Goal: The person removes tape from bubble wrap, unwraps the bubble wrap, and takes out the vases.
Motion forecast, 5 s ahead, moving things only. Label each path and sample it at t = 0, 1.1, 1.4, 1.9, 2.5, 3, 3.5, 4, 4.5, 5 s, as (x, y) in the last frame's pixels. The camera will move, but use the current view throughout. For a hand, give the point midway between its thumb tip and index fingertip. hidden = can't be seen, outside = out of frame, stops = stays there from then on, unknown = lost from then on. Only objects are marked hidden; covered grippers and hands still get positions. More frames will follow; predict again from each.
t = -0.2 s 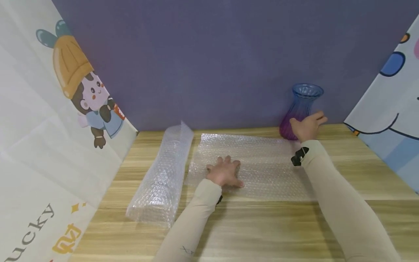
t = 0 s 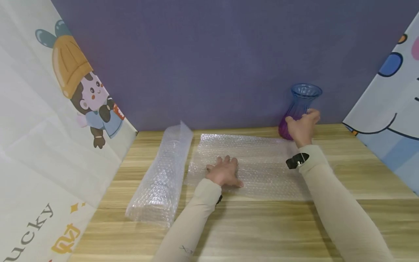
bubble wrap sheet: (163, 175) (163, 175) (163, 175) (163, 175) (167, 175) (168, 175) (172, 175) (175, 175) stops
left hand: (242, 174) (243, 167) (243, 153) (185, 149) (170, 161) (172, 160) (176, 162) (180, 164) stops
right hand: (301, 113) (252, 161) (252, 163) (252, 163) (250, 163) (213, 163) (191, 167) (191, 170) (195, 172) (197, 171)

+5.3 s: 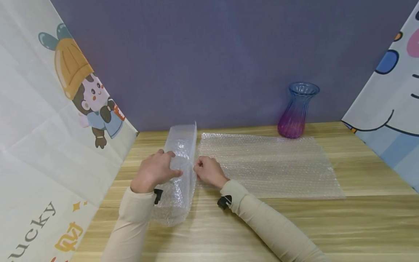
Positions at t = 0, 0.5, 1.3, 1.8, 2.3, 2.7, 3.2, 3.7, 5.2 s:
right hand: (197, 170) (198, 170) (197, 170) (192, 164) (192, 162) (193, 162) (194, 162) (194, 162) (198, 164)

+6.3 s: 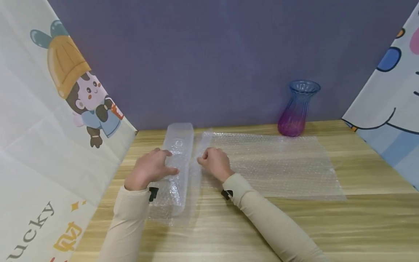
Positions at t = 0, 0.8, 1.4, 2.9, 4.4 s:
bubble wrap sheet: (177, 174) (176, 174) (176, 175) (181, 172) (193, 171)
left hand: (175, 164) (171, 162) (168, 161) (172, 160) (166, 162)
right hand: (201, 161) (206, 164) (202, 164) (209, 161) (240, 162)

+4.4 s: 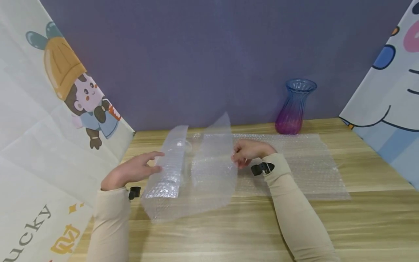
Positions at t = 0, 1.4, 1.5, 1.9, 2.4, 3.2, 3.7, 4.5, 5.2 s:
bubble wrap sheet: (191, 171) (193, 174) (193, 174) (188, 175) (181, 174) (179, 174) (176, 175) stops
left hand: (164, 162) (182, 175) (178, 175) (159, 169) (135, 168) (153, 152) (150, 167) (153, 171) (154, 173)
right hand: (237, 161) (215, 174) stops

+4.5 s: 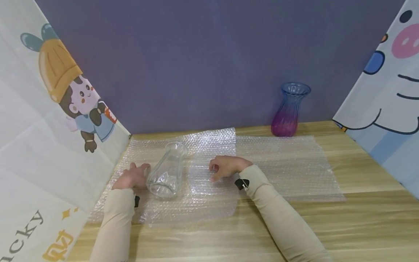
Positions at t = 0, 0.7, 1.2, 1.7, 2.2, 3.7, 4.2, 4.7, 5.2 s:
clear glass vase: (167, 171) (167, 171) (167, 171) (167, 171) (168, 171) (170, 171) (170, 170) (171, 167) (174, 162)
right hand: (212, 177) (212, 177) (190, 162) (179, 157) (170, 164) (172, 166) (171, 167) (172, 170) (176, 164)

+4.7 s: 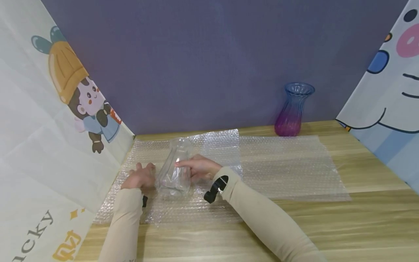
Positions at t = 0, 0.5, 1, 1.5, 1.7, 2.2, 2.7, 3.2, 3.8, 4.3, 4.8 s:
clear glass vase: (176, 167) (179, 162) (184, 155) (193, 148) (197, 146) (203, 137) (211, 131) (218, 126) (228, 123) (235, 120) (245, 118)
left hand: (153, 175) (157, 179) (159, 178) (159, 177) (159, 176) (154, 177) (180, 164) (205, 176) (205, 180) (206, 183) (207, 183)
right hand: (177, 170) (181, 164) (188, 158) (198, 150) (201, 149) (209, 142) (217, 135) (226, 130) (234, 127) (241, 122) (249, 121)

